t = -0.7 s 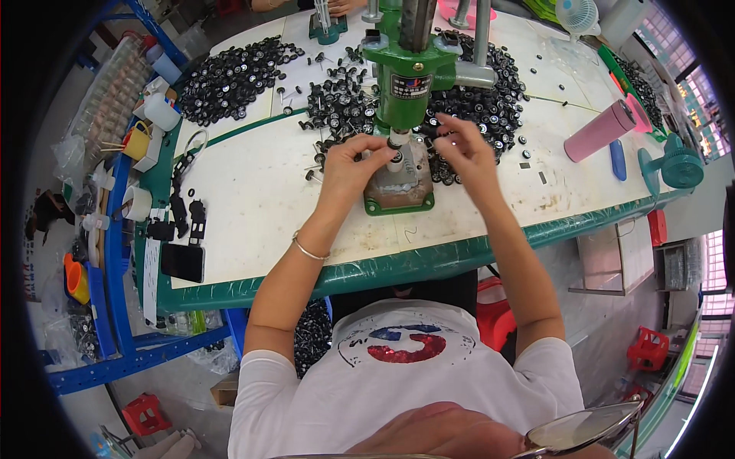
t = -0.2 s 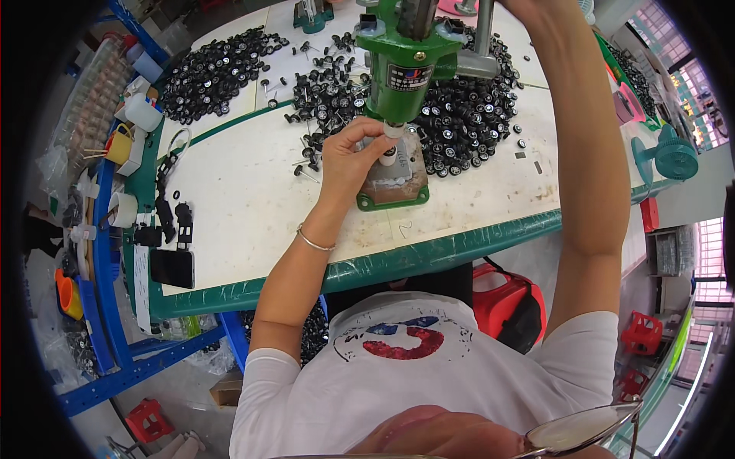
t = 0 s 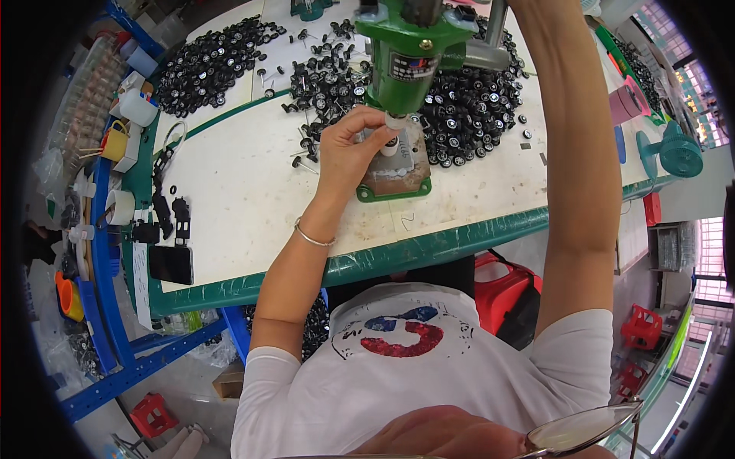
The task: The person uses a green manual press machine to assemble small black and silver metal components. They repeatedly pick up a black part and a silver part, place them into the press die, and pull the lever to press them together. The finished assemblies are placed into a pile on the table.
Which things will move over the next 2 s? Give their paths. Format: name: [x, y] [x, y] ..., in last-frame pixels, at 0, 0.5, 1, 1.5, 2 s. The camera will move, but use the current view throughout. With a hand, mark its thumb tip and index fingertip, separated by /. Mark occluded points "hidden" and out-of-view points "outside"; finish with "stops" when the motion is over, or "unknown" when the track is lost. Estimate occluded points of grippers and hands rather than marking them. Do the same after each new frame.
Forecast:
silver press lever: [497, 21] [533, 48] [497, 15] [490, 21] [490, 21]
black wheel with metal axle: [388, 130] [386, 134] [388, 127] [272, 173] [271, 159]
left hand: [394, 132]/[394, 123] [390, 135]/[389, 128] [390, 130]/[385, 110] [294, 165]/[283, 175] [294, 155]/[291, 155]

